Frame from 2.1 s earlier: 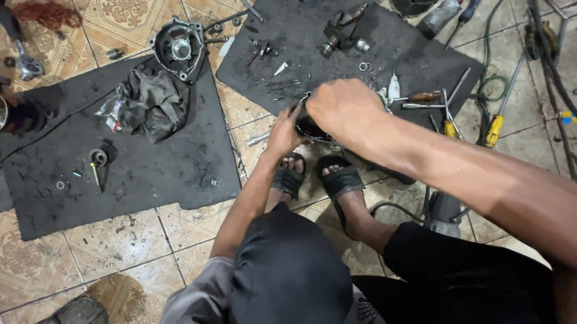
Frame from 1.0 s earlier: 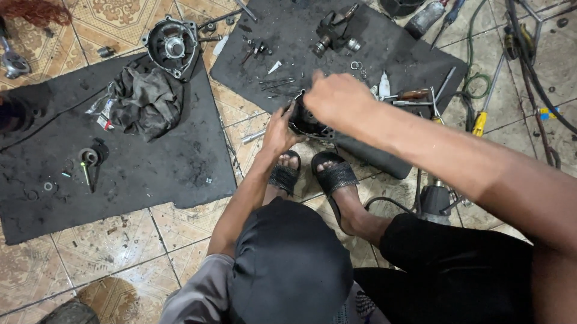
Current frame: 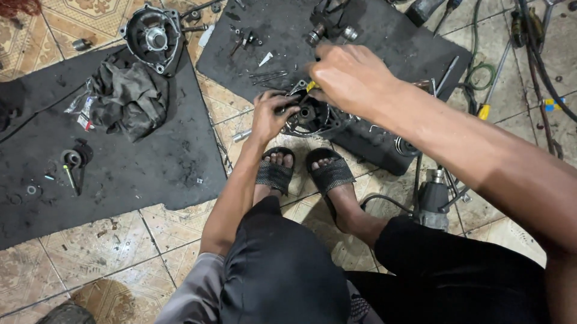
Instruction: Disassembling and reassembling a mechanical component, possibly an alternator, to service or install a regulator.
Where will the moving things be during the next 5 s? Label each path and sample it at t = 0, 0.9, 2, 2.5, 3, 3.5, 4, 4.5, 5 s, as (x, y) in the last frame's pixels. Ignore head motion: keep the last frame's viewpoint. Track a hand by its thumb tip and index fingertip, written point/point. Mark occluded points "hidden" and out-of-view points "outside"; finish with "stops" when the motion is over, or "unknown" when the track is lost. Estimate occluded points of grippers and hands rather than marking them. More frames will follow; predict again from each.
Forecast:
left hand: (302, 112)/(295, 99) (298, 109)/(297, 103) (298, 109)/(295, 104) (297, 109)/(294, 103) (296, 110)/(292, 104) (223, 118)/(217, 103) outside (316, 122)/(306, 103) (333, 100)/(314, 71)
right hand: (324, 92)/(325, 77) (319, 91)/(317, 76) (314, 83)/(305, 79) (313, 82)/(304, 79) (309, 89)/(307, 87) (308, 79)/(315, 68) (291, 91)/(310, 68) (302, 108)/(316, 84) (326, 104)/(331, 95)

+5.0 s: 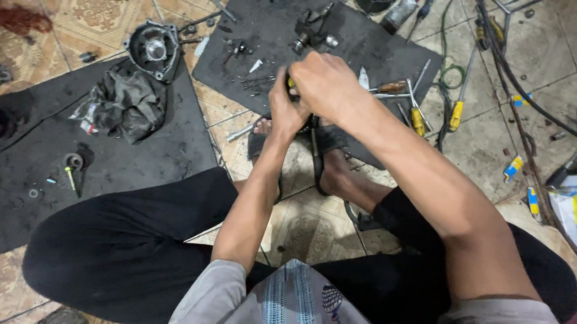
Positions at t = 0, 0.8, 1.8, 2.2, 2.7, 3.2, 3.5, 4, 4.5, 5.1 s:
yellow-handled screwdriver: (291, 83) (284, 107) (338, 61) (368, 57) (347, 63) (334, 79) (323, 76) (319, 76) (317, 75) (319, 82)
left hand: (315, 94)/(296, 67) (295, 82)/(294, 104) (285, 77)/(281, 68) (278, 123)/(271, 99) (288, 137)/(275, 112) (287, 122)/(282, 98) (300, 113)/(300, 106) (300, 114)/(298, 106) (299, 114)/(297, 107) (315, 112)/(308, 87)
right hand: (307, 94)/(311, 86) (428, 65)/(439, 50) (341, 85)/(342, 68) (358, 84)/(363, 72) (344, 87)/(353, 55) (328, 89)/(342, 68) (317, 90)/(328, 65) (314, 90)/(326, 59) (314, 91)/(327, 57) (315, 97)/(333, 79)

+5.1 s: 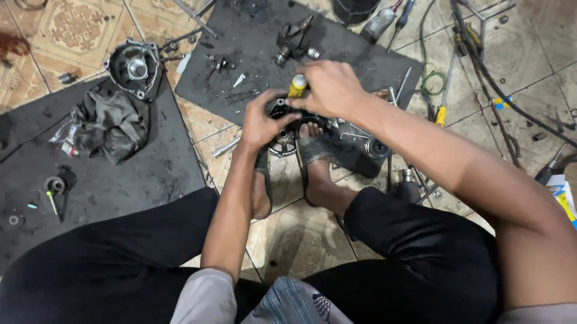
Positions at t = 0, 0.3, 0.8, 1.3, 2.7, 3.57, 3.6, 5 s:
yellow-handled screwdriver: (297, 88) (285, 97) (295, 107) (293, 100) (296, 97) (292, 128) (291, 129) (294, 118)
left hand: (297, 118)/(287, 95) (288, 110)/(285, 102) (300, 122)/(289, 88) (303, 119)/(292, 83) (301, 117)/(295, 96) (316, 114)/(306, 125) (314, 115)/(304, 126) (304, 103)/(303, 118)
right hand: (294, 103)/(311, 85) (293, 98)/(291, 83) (291, 105)/(309, 96) (293, 101)/(306, 92) (303, 97)/(310, 89) (396, 182)/(400, 179) (375, 195)/(380, 193) (349, 130)/(350, 123)

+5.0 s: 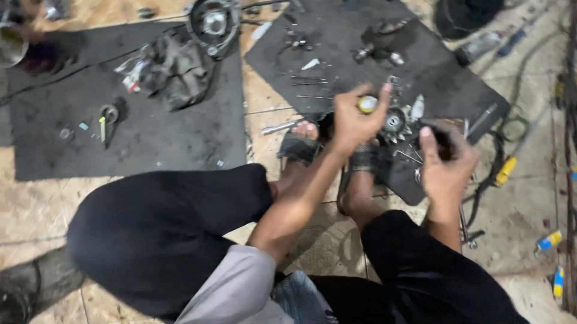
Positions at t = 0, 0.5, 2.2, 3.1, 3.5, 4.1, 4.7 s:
yellow-handled screwdriver: (367, 104) (365, 99) (364, 110) (400, 111) (389, 115) (398, 122) (395, 115)
claw hammer with black handle: hidden hidden outside outside outside (560, 201) (511, 182)
left hand: (384, 91)/(377, 107) (355, 121)/(320, 104) (393, 93)/(389, 108) (425, 111)/(412, 111) (420, 113)/(401, 119) (425, 115)/(410, 128) (410, 116)/(410, 117)
right hand: (422, 134)/(425, 127) (387, 94)/(391, 76) outside outside (566, 150)/(562, 140) (488, 152)/(493, 137) (460, 149)/(475, 139)

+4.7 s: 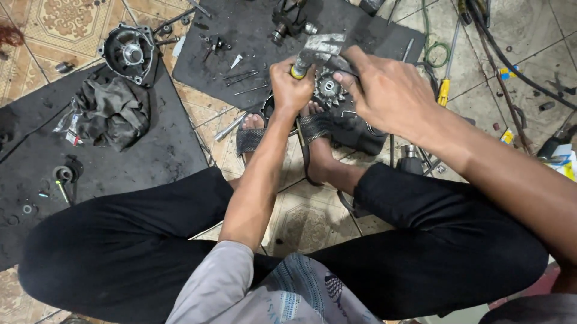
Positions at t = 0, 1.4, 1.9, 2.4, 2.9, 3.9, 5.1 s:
yellow-handled screwdriver: (298, 72) (294, 71) (297, 74) (297, 72) (299, 79) (288, 72) (272, 90)
claw hammer with black handle: (350, 68) (347, 66) (346, 63) (358, 55) (326, 45) (341, 29) (360, 40)
left hand: (311, 68)/(311, 69) (310, 69)/(309, 72) (320, 71)/(309, 84) (317, 76)/(306, 85) (314, 90)/(311, 92) (309, 57)/(303, 77) (291, 67)/(290, 93)
right hand: (344, 74)/(354, 61) (346, 69)/(355, 62) (344, 66)/(354, 55) (341, 72)/(353, 65) (308, 69)/(323, 34) (331, 45)/(333, 37) (350, 42)/(354, 39)

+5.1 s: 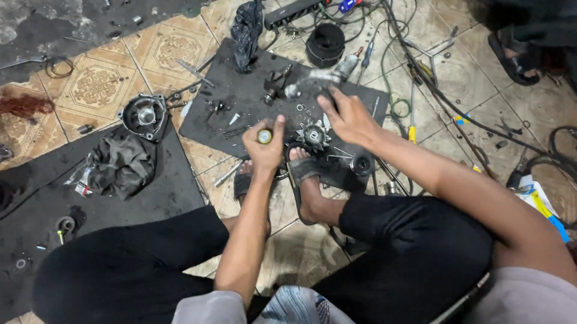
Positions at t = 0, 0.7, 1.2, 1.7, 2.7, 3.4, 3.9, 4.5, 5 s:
yellow-handled screwdriver: (264, 137) (241, 152) (244, 152) (245, 149) (245, 147) (265, 133) (282, 139) stops
claw hammer with black handle: (332, 97) (319, 127) (321, 128) (321, 130) (321, 129) (321, 116) (312, 114) (300, 118) (298, 116)
left hand: (279, 119)/(279, 138) (251, 132)/(255, 152) (251, 132)/(258, 151) (251, 131)/(256, 151) (253, 129)/(258, 149) (277, 134)/(274, 127) (297, 142)/(280, 133) (281, 161)/(278, 144) (274, 161)/(277, 154)
right hand: (324, 99)/(327, 97) (302, 136)/(303, 117) (307, 134)/(315, 127) (306, 136)/(312, 127) (306, 133)/(313, 123) (305, 119)/(311, 109) (295, 125)/(311, 120) (288, 138)/(295, 105) (288, 134)/(296, 104)

